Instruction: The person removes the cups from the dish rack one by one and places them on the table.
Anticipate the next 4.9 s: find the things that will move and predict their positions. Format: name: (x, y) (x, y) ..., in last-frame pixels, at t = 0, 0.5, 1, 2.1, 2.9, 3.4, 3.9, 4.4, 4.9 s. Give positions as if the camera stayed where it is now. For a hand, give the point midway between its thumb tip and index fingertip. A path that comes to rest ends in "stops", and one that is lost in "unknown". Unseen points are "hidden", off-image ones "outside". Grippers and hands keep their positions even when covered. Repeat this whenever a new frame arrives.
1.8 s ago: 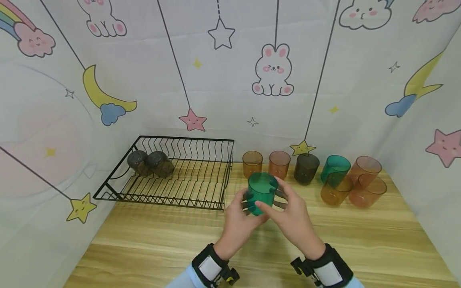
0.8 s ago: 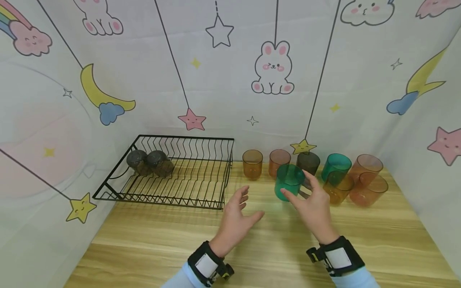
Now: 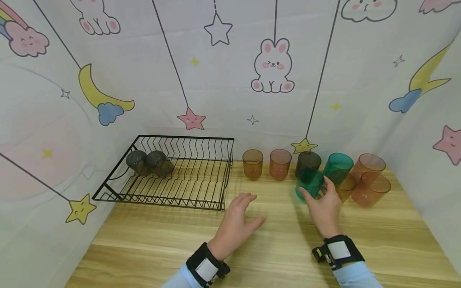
dark gray translucent cup: (159, 164) (159, 164) (159, 164) (159, 164) (159, 166) (159, 166) (162, 160) (192, 156) (220, 172)
left hand: (256, 205) (251, 204) (189, 172) (170, 156) (161, 161) (156, 160) (160, 159) (189, 158) (214, 175)
right hand: (307, 181) (308, 181) (311, 181) (248, 203) (246, 202) (251, 200) (256, 198) (261, 194) (264, 192)

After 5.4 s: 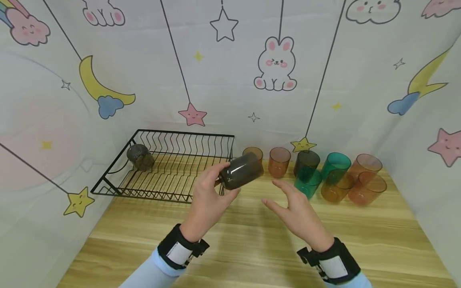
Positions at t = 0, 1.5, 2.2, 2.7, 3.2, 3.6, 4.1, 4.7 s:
dark gray translucent cup: (241, 171) (256, 185) (261, 191) (261, 190) (274, 179) (277, 179) stops
left hand: (230, 176) (248, 191) (254, 196) (252, 196) (248, 197) (252, 201) (253, 203) (201, 163)
right hand: (264, 188) (262, 182) (259, 183) (259, 184) (270, 174) (274, 174) (278, 173) (278, 172)

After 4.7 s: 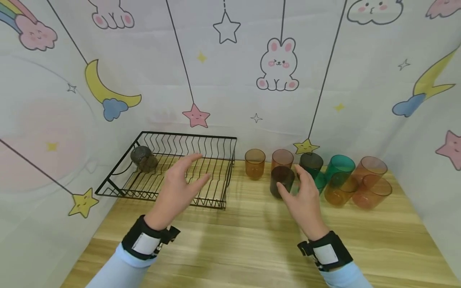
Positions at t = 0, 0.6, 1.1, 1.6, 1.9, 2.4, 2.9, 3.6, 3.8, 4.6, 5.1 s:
dark gray translucent cup: (144, 159) (147, 158) (149, 157) (149, 160) (149, 159) (148, 159) (164, 151) (215, 154) (227, 161) (258, 176) (257, 179)
left hand: (203, 165) (159, 143) (152, 146) (149, 150) (147, 153) (146, 156) (161, 149) (209, 156) (220, 164) (245, 183) (246, 186)
right hand: (281, 174) (265, 195) (258, 204) (256, 207) (256, 207) (258, 206) (262, 200) (269, 190) (270, 189) (267, 185) (268, 183)

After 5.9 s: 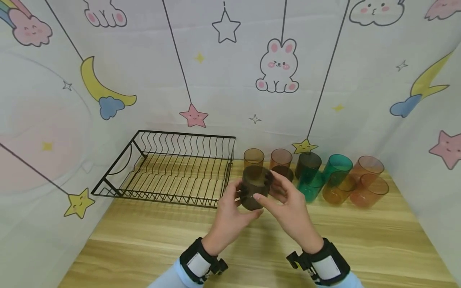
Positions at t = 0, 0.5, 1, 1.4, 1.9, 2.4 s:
left hand: (250, 193) (250, 196) (245, 194) (224, 183) (219, 185) (214, 185)
right hand: (259, 182) (255, 185) (255, 185) (255, 184) (248, 180) (248, 177)

